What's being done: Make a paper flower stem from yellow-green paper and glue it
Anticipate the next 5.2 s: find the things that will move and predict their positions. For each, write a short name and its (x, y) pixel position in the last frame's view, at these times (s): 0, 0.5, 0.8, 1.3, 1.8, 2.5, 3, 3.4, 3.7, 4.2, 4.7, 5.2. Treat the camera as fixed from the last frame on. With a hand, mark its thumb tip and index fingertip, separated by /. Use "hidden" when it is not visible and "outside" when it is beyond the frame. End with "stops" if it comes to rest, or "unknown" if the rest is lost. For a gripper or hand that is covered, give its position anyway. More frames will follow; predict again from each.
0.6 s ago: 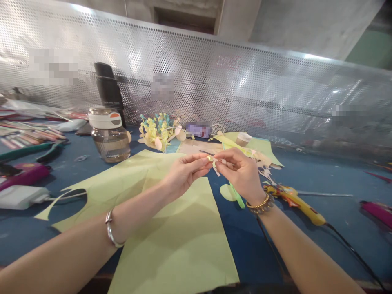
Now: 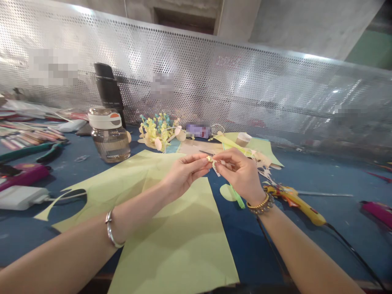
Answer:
right hand: (217, 164)/(213, 160) (216, 165)/(213, 161) (216, 165)/(212, 158) (215, 165)/(210, 160) (215, 166)/(210, 161) (215, 165)/(211, 161) (213, 167)/(211, 159) (214, 166)/(211, 158) (216, 163)/(212, 158) (215, 162)/(218, 158) (217, 156)/(212, 159) (211, 162)/(205, 163)

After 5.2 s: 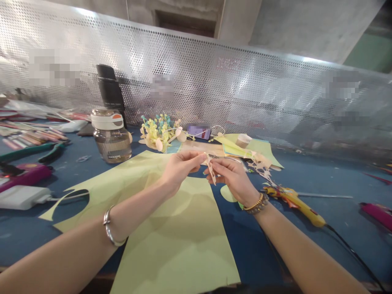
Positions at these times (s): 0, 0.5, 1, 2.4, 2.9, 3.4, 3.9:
small paper flower stem: (210, 167) (209, 164) (211, 160) (207, 160) (209, 161) (211, 163) (206, 158)
left hand: (208, 154)/(207, 159) (205, 151)/(206, 153) (207, 155)/(202, 165) (209, 156)/(208, 158) (211, 159)/(211, 162) (213, 161)/(213, 163) (208, 155)/(208, 158)
right hand: (213, 163)/(206, 164) (211, 166)/(208, 165) (213, 163)/(210, 160) (217, 161)/(218, 165) (228, 154)/(231, 158) (215, 160)/(212, 160) (209, 167)/(206, 166)

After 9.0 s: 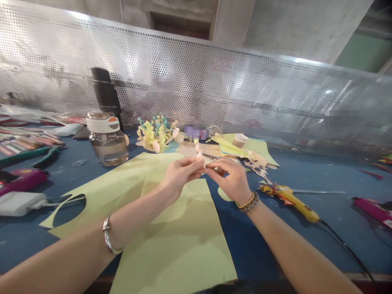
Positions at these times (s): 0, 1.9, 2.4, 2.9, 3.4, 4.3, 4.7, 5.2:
small paper flower stem: (199, 153) (203, 145) (221, 158) (216, 159) (217, 159) (204, 155) stops
yellow hot glue gun: (288, 197) (292, 193) (304, 188) (304, 188) (298, 178) (246, 164) (240, 167) (238, 166)
bright green craft knife: (237, 200) (237, 200) (232, 179) (240, 176) (240, 174) hidden hidden hidden
left hand: (206, 160)/(205, 165) (209, 154)/(206, 160) (229, 165)/(226, 171) (222, 168)/(220, 173) (222, 170)/(220, 174) (208, 159)/(208, 164) stops
right hand: (206, 170)/(206, 169) (290, 201)/(304, 203) (232, 187)/(230, 181) (247, 187)/(241, 180) (293, 177)/(289, 188) (239, 183)/(237, 185) (236, 184)/(238, 195) (235, 181)/(242, 196)

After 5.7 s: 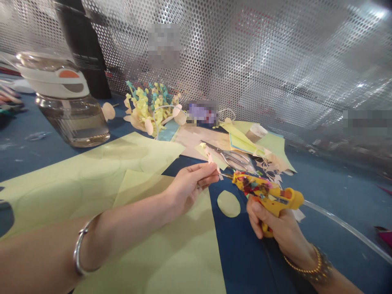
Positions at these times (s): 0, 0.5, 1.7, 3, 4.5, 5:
small paper flower stem: (209, 158) (210, 158) (209, 157) (209, 157) (211, 156) (245, 175)
yellow hot glue gun: (268, 194) (268, 194) (267, 193) (268, 193) (308, 191) (320, 183)
left hand: (218, 164)/(216, 172) (217, 164)/(215, 171) (217, 165)/(215, 171) (217, 164)/(215, 172) (219, 164)/(215, 173) (246, 191)/(242, 193)
right hand: (250, 203)/(257, 227) (250, 203)/(259, 228) (249, 201)/(262, 228) (249, 200)/(261, 226) (278, 194)/(267, 202) (279, 173)/(271, 183)

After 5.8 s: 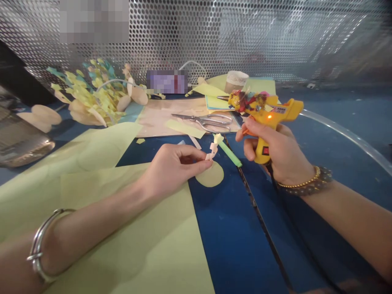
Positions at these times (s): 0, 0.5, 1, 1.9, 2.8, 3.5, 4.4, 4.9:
yellow hot glue gun: (266, 112) (266, 113) (265, 113) (265, 113) (265, 113) (265, 112) (316, 164) (306, 185)
right hand: (247, 120)/(244, 133) (246, 120)/(244, 131) (246, 119)/(244, 132) (246, 120)/(243, 132) (247, 120)/(244, 132) (247, 120)/(245, 133) (300, 164)/(325, 190) (224, 162)/(218, 149)

